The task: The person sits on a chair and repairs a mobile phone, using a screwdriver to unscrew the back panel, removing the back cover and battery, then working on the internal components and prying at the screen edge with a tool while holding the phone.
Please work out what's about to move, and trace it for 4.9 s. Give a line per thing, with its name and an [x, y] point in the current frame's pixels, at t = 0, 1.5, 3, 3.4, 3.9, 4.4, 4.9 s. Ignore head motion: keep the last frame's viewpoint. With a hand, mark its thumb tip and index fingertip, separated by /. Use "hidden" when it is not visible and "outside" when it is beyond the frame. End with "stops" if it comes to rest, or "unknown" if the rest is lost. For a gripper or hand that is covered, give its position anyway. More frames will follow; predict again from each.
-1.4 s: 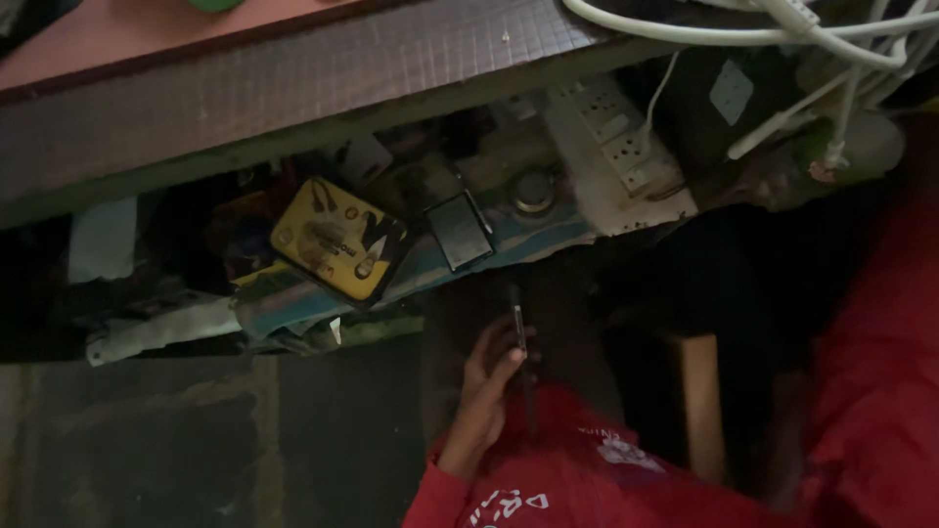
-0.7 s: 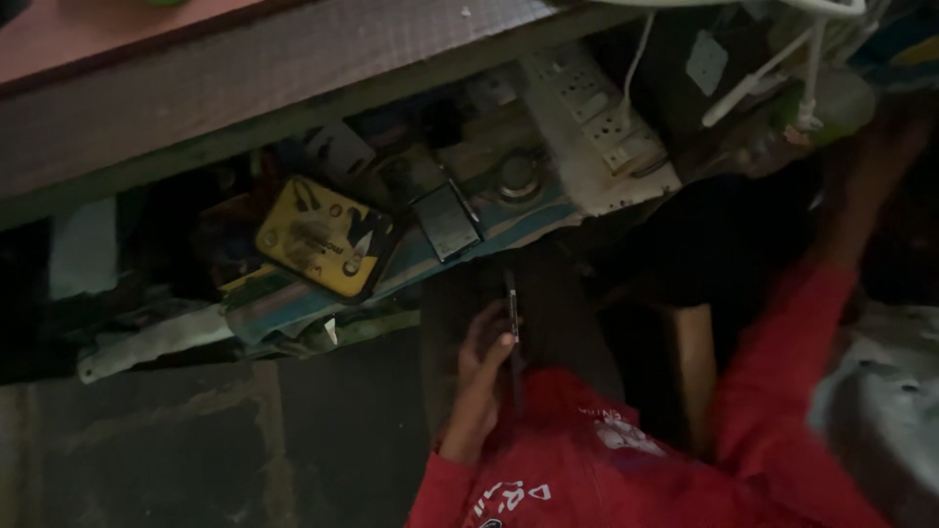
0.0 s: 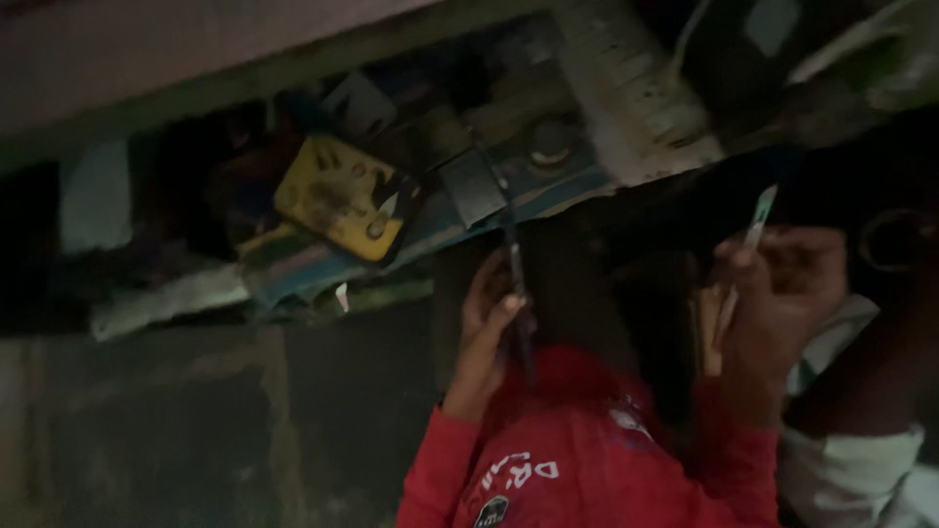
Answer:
black smartphone with cracked screen: [518, 290] [515, 272] [521, 277] [507, 272] [497, 223] [492, 250] [533, 353]
silver scalpel-style pry tool: [745, 257] [628, 337] [614, 308] [601, 286] [592, 283] [627, 318] [674, 378]
left hand: [517, 300]/[503, 251] [534, 301]/[449, 233] [532, 288]/[477, 230] [499, 263]/[509, 244] [489, 210]/[497, 192] [484, 244]/[508, 232] [519, 350]/[544, 336]
right hand: [734, 250]/[756, 254] [637, 348]/[614, 322] [621, 317]/[596, 297] [598, 297]/[581, 271] [595, 310]/[587, 279] [655, 421]/[631, 294] [709, 513]/[671, 370]

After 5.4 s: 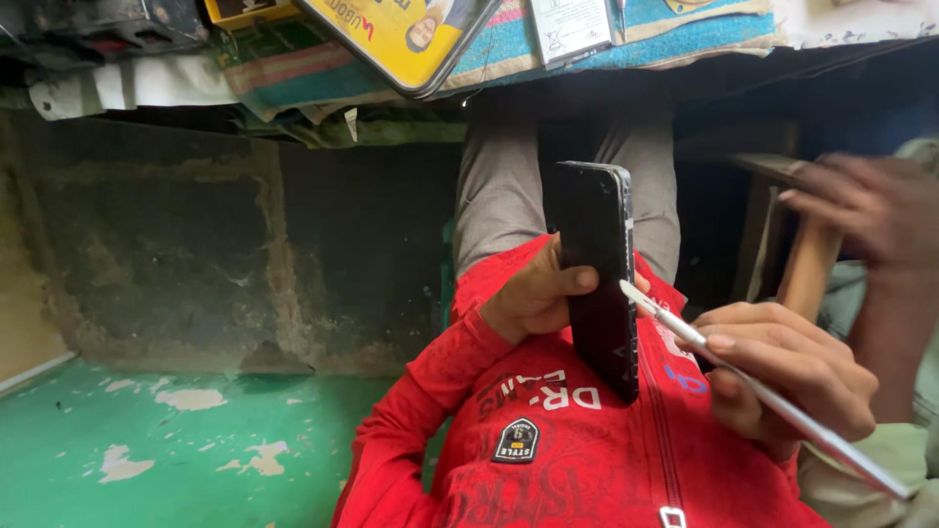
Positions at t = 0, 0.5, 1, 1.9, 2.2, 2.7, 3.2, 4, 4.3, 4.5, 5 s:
silver scalpel-style pry tool: [760, 389] [737, 397] [789, 425] [830, 360] [827, 378] [823, 393] [817, 406] [803, 417] [795, 418] [790, 419] [787, 425]
left hand: [590, 278]/[618, 261] [610, 288]/[633, 276] [608, 297]/[628, 269] [620, 296]/[616, 278] [620, 292]/[617, 276] [618, 288]/[620, 268] [615, 291]/[614, 271] [605, 288]/[604, 270] [606, 286]/[603, 278] [601, 290]/[604, 272] [602, 286]/[599, 268]
right hand: [718, 353]/[727, 321] [694, 341]/[706, 325] [743, 362]/[755, 352] [755, 325]/[747, 307] [747, 340]/[738, 324] [752, 361]/[729, 341] [743, 373]/[722, 352] [726, 389]/[701, 376] [725, 393]/[698, 381] [721, 396]/[695, 379] [717, 401]/[696, 388]

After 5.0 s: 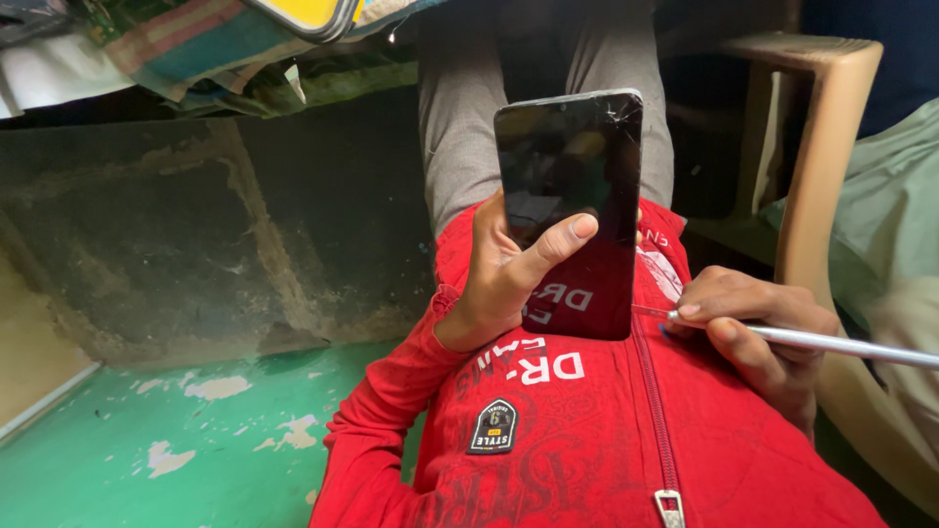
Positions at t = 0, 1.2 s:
black smartphone with cracked screen: [571, 213] [577, 145]
silver scalpel-style pry tool: [792, 337] [828, 307]
left hand: [587, 222]/[582, 202] [580, 207]/[614, 144]
right hand: [719, 322]/[697, 312] [722, 274]/[709, 257]

